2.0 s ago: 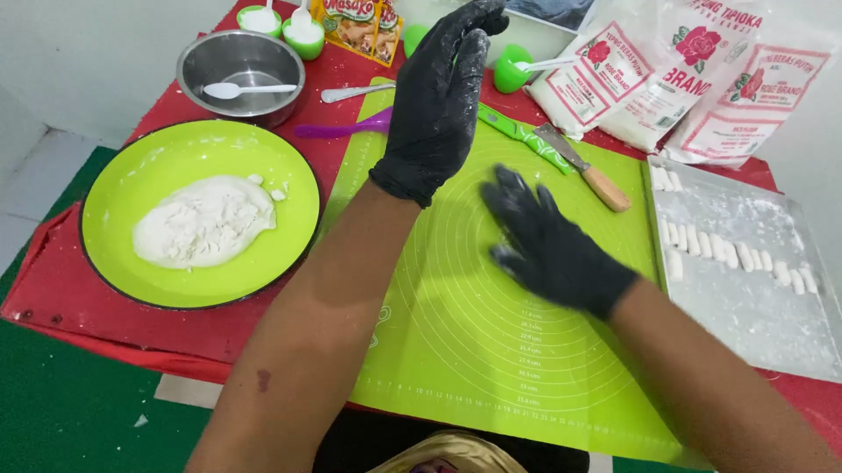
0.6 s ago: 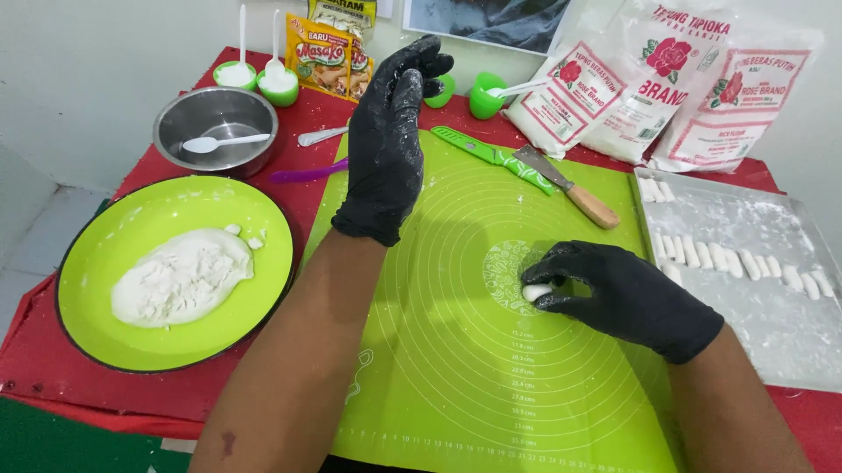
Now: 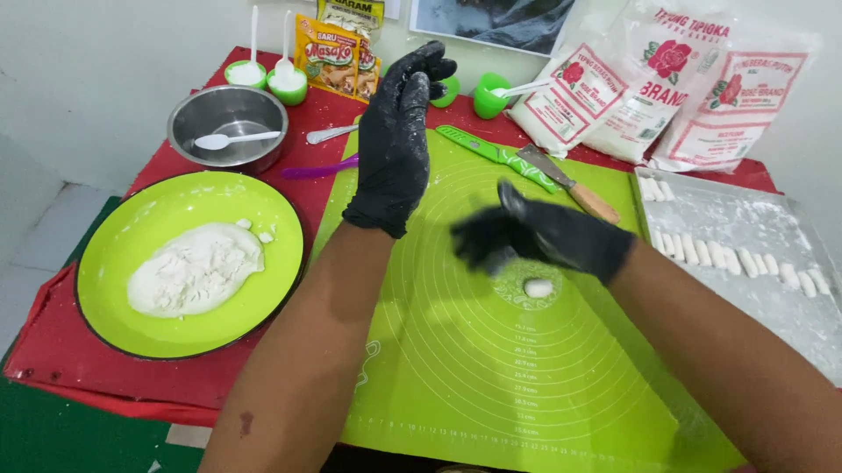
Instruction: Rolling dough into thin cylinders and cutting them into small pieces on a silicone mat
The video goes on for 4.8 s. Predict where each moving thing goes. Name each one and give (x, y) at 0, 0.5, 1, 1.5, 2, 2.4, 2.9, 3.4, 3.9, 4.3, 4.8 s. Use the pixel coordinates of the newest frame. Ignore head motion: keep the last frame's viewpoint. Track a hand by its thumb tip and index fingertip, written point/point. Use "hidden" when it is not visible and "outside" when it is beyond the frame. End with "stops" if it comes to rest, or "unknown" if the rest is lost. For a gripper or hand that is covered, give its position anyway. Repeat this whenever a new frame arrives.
small white dough piece: (538, 288) (538, 288) (536, 288) (539, 289) (539, 289) (539, 289) (521, 270) (537, 298) (505, 263) (479, 234) (529, 292)
left hand: (419, 77)/(437, 51) (418, 79)/(435, 51) (424, 85)/(441, 55) (429, 88)/(446, 58) (426, 84)/(444, 57) (436, 92)/(451, 60) (443, 98)/(456, 72) (475, 135)/(483, 114) (434, 94)/(443, 64) (406, 81)/(423, 53) (413, 89)/(428, 63)
right hand: (509, 187)/(455, 236) (544, 137)/(490, 145) (536, 315)/(522, 282) (553, 167)/(506, 176) (519, 160)/(454, 187) (514, 210)/(497, 197) (531, 291)/(507, 258) (561, 367)/(539, 303) (453, 250)/(442, 193) (460, 179)/(441, 129) (577, 357)/(557, 288)

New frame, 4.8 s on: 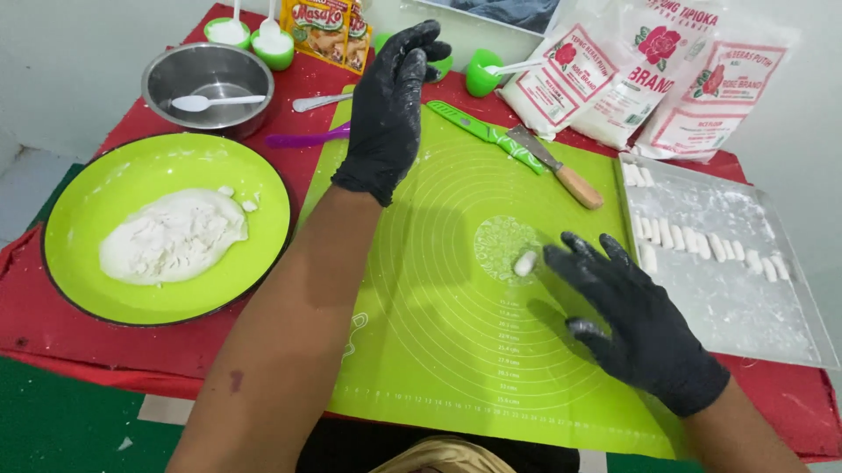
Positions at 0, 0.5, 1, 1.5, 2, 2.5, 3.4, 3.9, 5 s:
small white dough piece: (525, 263) (520, 258) (516, 254) (512, 250) (508, 248) (493, 229) (470, 199) stops
left hand: (417, 52)/(434, 25) (404, 43)/(423, 10) (405, 39)/(423, 11) (410, 43)/(432, 19) (410, 45)/(432, 20) (408, 44)/(430, 17) (411, 45)/(434, 16) (411, 49)/(433, 24) (414, 48)/(433, 23)
right hand: (569, 324)/(553, 259) (424, 165)/(421, 113) (448, 239)/(438, 175) (564, 282)/(572, 236) (498, 267)/(512, 220) (436, 213)/(428, 160) (477, 216)/(482, 174) (475, 206)/(470, 184) (470, 202)/(461, 184)

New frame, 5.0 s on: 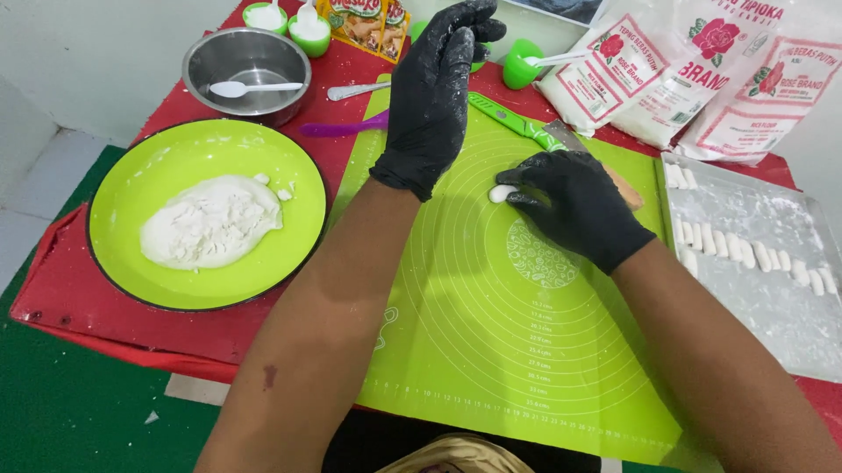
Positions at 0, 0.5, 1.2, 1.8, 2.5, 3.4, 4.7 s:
small white dough piece: (503, 193) (503, 192) (502, 191) (498, 193) hidden hidden (545, 254)
right hand: (507, 198)/(498, 180) (500, 201)/(516, 184) (504, 202)/(511, 179) (499, 197)/(488, 186) (511, 261)/(497, 197) (458, 183)/(453, 135) (540, 275)/(559, 233)

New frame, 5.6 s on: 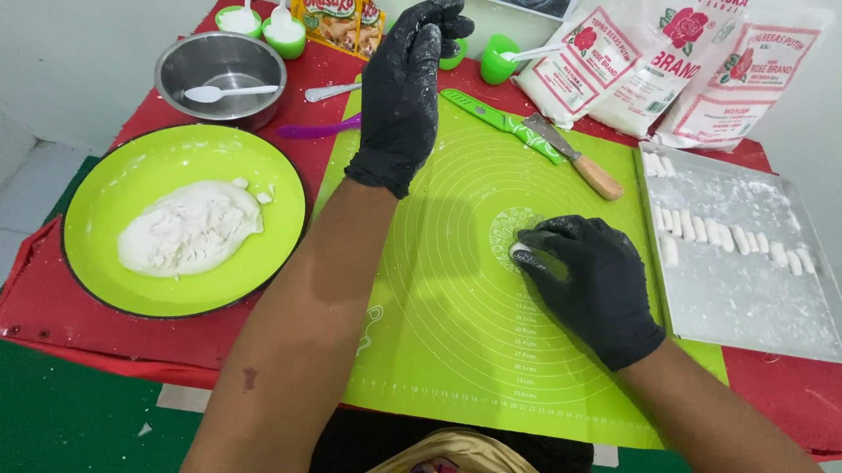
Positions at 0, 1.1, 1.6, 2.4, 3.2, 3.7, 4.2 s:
small white dough piece: (520, 250) hidden (476, 197) (547, 275) (547, 275) (513, 254) hidden
left hand: (429, 31)/(453, 10) (430, 32)/(455, 6) (409, 22)/outside (424, 30)/(453, 20) (409, 28)/outside (423, 34)/(448, 11) (425, 27)/outside
right hand: (519, 253)/(520, 239) (488, 280)/(482, 213) (426, 134)/(432, 67) (594, 325)/(590, 268) (457, 66)/(455, 23) (541, 343)/(517, 267) (451, 237)/(444, 172)

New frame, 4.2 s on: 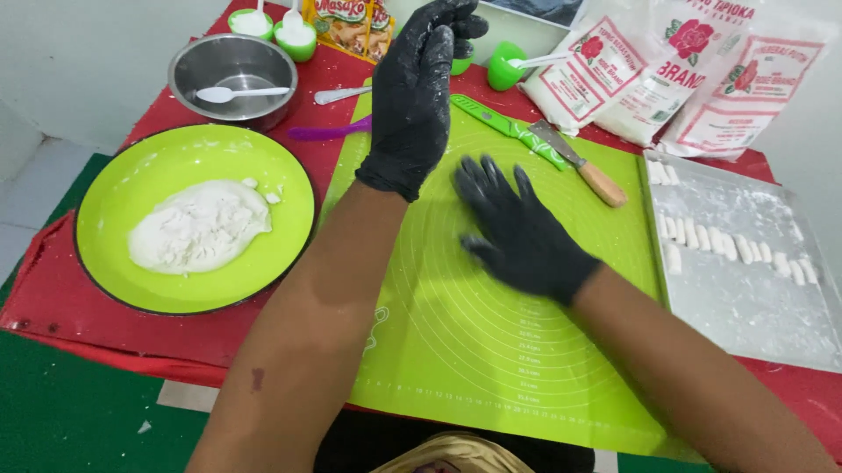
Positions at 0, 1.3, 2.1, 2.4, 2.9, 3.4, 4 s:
small white dough piece: hidden (524, 267) (526, 255) (526, 250) (506, 227) (489, 208) (531, 271)
left hand: (442, 33)/(466, 6) (443, 33)/(471, 20) (429, 25)/(457, 7) (438, 26)/(469, 17) (430, 24)/(463, 17) (414, 19)/outside (466, 53)/(480, 24)
right hand: (460, 241)/(454, 175) (531, 332)/(528, 254) (444, 227)/(435, 164) (562, 356)/(530, 279) (467, 273)/(463, 197) (434, 101)/(426, 47) (560, 365)/(540, 282)

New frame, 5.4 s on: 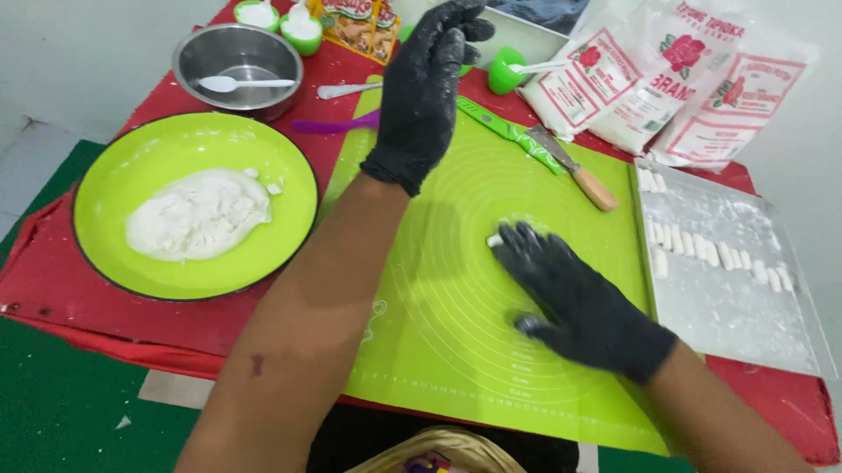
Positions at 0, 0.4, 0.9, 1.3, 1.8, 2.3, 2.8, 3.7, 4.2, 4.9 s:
small white dough piece: (499, 239) (527, 268) (464, 200) (488, 221) (529, 256) (494, 223) (465, 195) (515, 277) (464, 200) (519, 262)
left hand: (454, 36)/(477, 8) (417, 14)/(457, 0) (407, 8)/(442, 1) (415, 7)/outside (423, 14)/(464, 2) (424, 17)/(452, 14) (423, 18)/(442, 0) (429, 18)/(468, 9) (434, 6)/outside (431, 16)/(465, 16)
right hand: (516, 326)/(497, 245) (528, 339)/(539, 256) (412, 132)/(405, 76) (453, 221)/(442, 161) (576, 364)/(574, 284) (459, 237)/(451, 174) (446, 135)/(440, 74) (500, 307)/(496, 231) (393, 120)/(403, 59) (556, 363)/(533, 295)

